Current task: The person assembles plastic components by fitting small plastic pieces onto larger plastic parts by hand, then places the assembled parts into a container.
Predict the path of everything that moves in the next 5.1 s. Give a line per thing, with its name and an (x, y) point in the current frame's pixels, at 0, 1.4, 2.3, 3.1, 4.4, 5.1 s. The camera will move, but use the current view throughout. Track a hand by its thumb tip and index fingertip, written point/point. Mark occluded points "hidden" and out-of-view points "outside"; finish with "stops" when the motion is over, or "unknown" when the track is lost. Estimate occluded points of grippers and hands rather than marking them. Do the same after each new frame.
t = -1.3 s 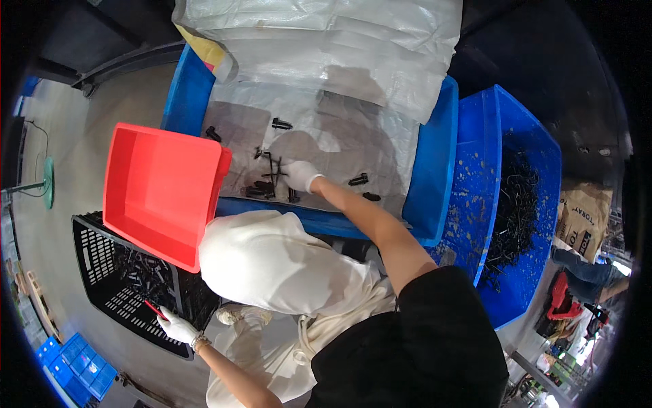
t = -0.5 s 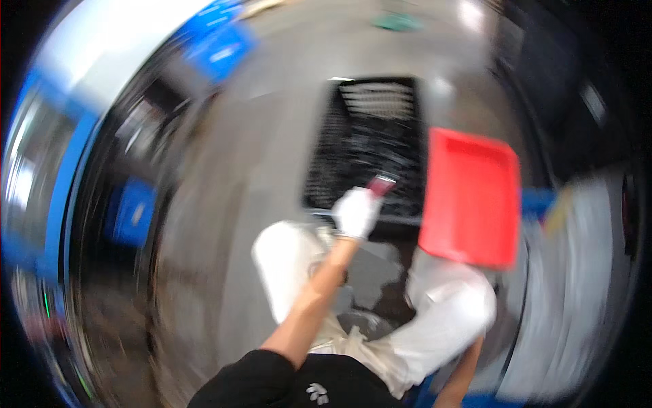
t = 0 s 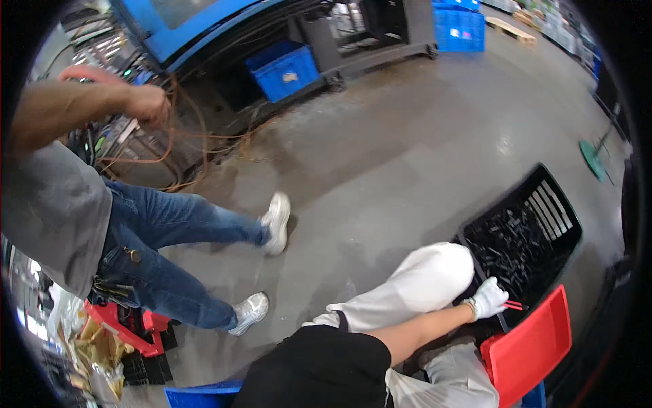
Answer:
red utility knife: (512, 305) (518, 314) (517, 290) (531, 318) (520, 321) (520, 330)
left hand: (506, 308)/(500, 302) (514, 325)/(504, 316) (510, 305)/(508, 284) (527, 331)/(513, 330) (514, 330)/(508, 324) (511, 336)/(506, 330)
right hand: (460, 316)/(458, 314) outside unknown

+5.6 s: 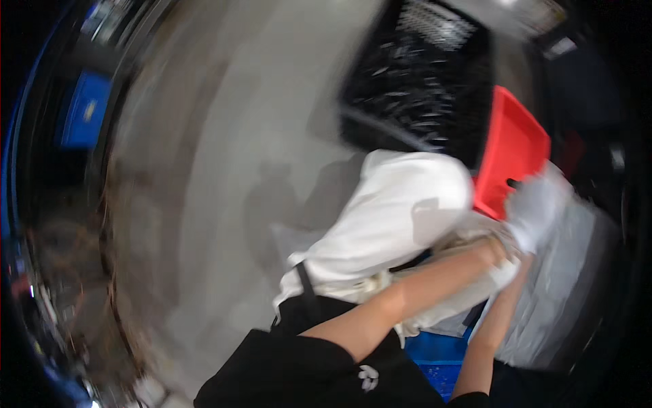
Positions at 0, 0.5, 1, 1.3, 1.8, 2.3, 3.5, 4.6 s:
red utility knife: (523, 167) (568, 184) (377, 87) (372, 84) (365, 69) (350, 56) hidden (396, 94)
left hand: (535, 170)/(529, 169) (556, 203)/(548, 188) (394, 109)/(389, 114) (378, 104)/(371, 100) (361, 75)/(355, 68) (305, 76)/(301, 73) (396, 62)/(392, 61) (387, 101)/(379, 98)
right hand: (528, 190)/(517, 178) (556, 205)/(544, 186) (546, 270)/(546, 248) (525, 279)/(525, 268) (472, 252)/(477, 249) (430, 294)/(432, 290) (428, 297)/(424, 298) (523, 209)/(519, 202)

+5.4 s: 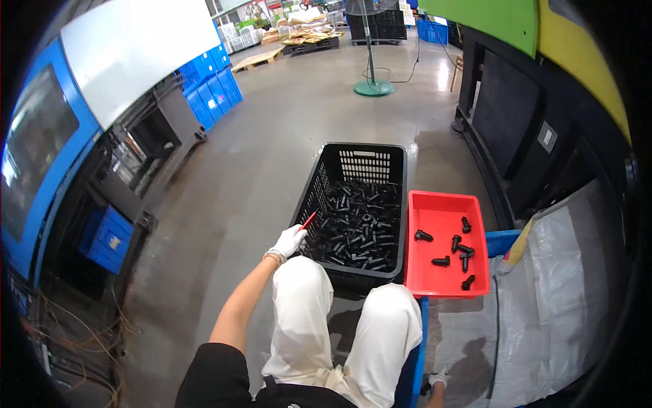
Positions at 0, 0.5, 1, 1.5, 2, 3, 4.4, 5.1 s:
red utility knife: (308, 221) (286, 200) (346, 170) (400, 183) (403, 204) (410, 201) (374, 209) (364, 205)
black plastic fitting: (426, 389) (411, 395) (450, 371) (398, 203) (371, 199) (376, 210) (351, 195) (344, 192)
left hand: (307, 231)/(307, 234) (283, 213)/(284, 218) (341, 181)/(342, 197) (394, 200)/(400, 208) (367, 202)/(373, 198) (372, 220)/(378, 202) (353, 194)/(363, 206) (350, 196)/(360, 201)
right hand: (436, 371)/(450, 365) (408, 384)/(408, 383) (459, 365)/(456, 366) (420, 182)/(411, 178) (410, 179)/(407, 194) (393, 198)/(388, 204) (375, 214)/(374, 223) (367, 219)/(368, 206)

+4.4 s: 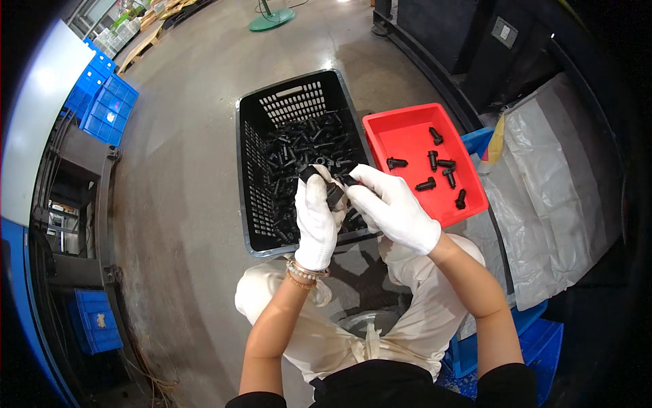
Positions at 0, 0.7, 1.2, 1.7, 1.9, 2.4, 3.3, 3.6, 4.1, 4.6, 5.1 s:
red utility knife: (349, 182) (335, 183) (335, 184) hidden hidden hidden (399, 169) (377, 161) (386, 140) (393, 124) (368, 146)
black plastic fitting: (396, 163) (396, 163) (396, 163) (396, 163) (396, 163) (396, 163) hidden hidden (397, 162) (360, 135) (332, 154)
black plastic fitting: (426, 185) (426, 185) (426, 185) (426, 185) (426, 185) (416, 183) (375, 177) (347, 172) hidden hidden hidden
left hand: (313, 173)/(328, 178) (310, 177)/(322, 174) (310, 178)/(315, 170) (288, 168)/(314, 176) (293, 173)/(324, 171) (302, 167)/(321, 168) (358, 176)/(367, 173) (326, 165)/(330, 162) (314, 157)/(315, 151) (332, 164)/(323, 147) (334, 162)/(335, 153)
right hand: (355, 189)/(355, 199) (348, 203)/(340, 182) (347, 201)/(337, 184) (368, 156)/(362, 153) (413, 156)/(416, 155) (416, 185)/(416, 181) (381, 178)/(368, 172) (374, 171)/(348, 151) (402, 166)/(400, 155) (375, 129)/(372, 130) (346, 152)/(340, 149)

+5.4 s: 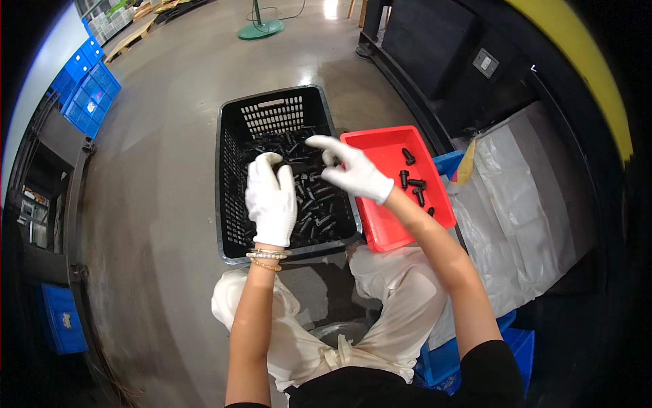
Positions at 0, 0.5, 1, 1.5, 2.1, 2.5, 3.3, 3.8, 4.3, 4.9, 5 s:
red utility knife: hidden hidden hidden (352, 156) (307, 170) (305, 171) (299, 171) (296, 173) hidden hidden hidden
black plastic fitting: (417, 183) (417, 183) (417, 183) (417, 183) (417, 183) (417, 183) (417, 183) (417, 183) (417, 183) (394, 166) (378, 162)
black plastic fitting: (404, 178) (409, 176) (354, 161) (325, 166) (283, 157) (278, 155) (272, 156) (271, 158) (277, 158) hidden hidden
left hand: (285, 168)/(278, 161) (297, 170)/(293, 161) (321, 185)/(313, 171) (323, 174)/(323, 169) (291, 165)/(299, 159) (287, 167)/(278, 159) (288, 177)/(277, 160) (285, 177)/(274, 163) (287, 160)/(282, 159) (316, 176)/(309, 166) (323, 178)/(316, 168)
right hand: (331, 173)/(315, 146) (407, 188)/(404, 182) (361, 151)/(363, 153) (333, 163)/(333, 161) (323, 177)/(314, 168) (319, 180)/(313, 173) (313, 180)/(303, 167) (310, 183)/(303, 173) (368, 155)/(373, 156) (394, 174)/(393, 169) (378, 158)/(380, 156)

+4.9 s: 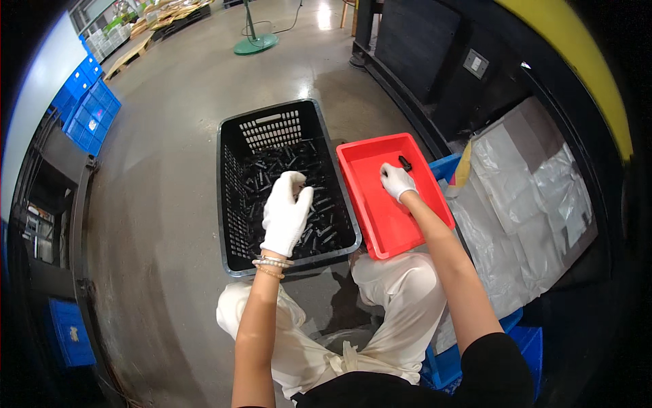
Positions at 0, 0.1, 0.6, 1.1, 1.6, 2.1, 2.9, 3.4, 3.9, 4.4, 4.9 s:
red utility knife: hidden hidden hidden hidden hidden hidden hidden (303, 178) (294, 185) (296, 186) (445, 201)
black plastic fitting: (385, 174) (368, 172) (317, 176) hidden hidden hidden hidden hidden hidden hidden hidden
black plastic fitting: hidden hidden hidden hidden (412, 212) (363, 179) (312, 183) (276, 176) (260, 178) (265, 181) (271, 188)
left hand: (309, 189)/(302, 180) (316, 191)/(309, 181) (324, 185)/(321, 174) (283, 178)/(283, 174) (310, 189)/(309, 186) (328, 202)/(322, 185) (304, 179)/(311, 180) (289, 173)/(305, 179) (280, 178)/(285, 174) (278, 180)/(287, 176) (285, 178)/(275, 172)
right hand: (388, 181)/(387, 177) (371, 167)/(373, 166) (326, 168)/(324, 168) (390, 165)/(390, 163) (417, 222)/(421, 216) (368, 173)/(371, 178) (324, 176)/(320, 175) (319, 177)/(309, 173) (307, 195)/(304, 186) (310, 188)/(301, 179) (418, 184)/(419, 182)

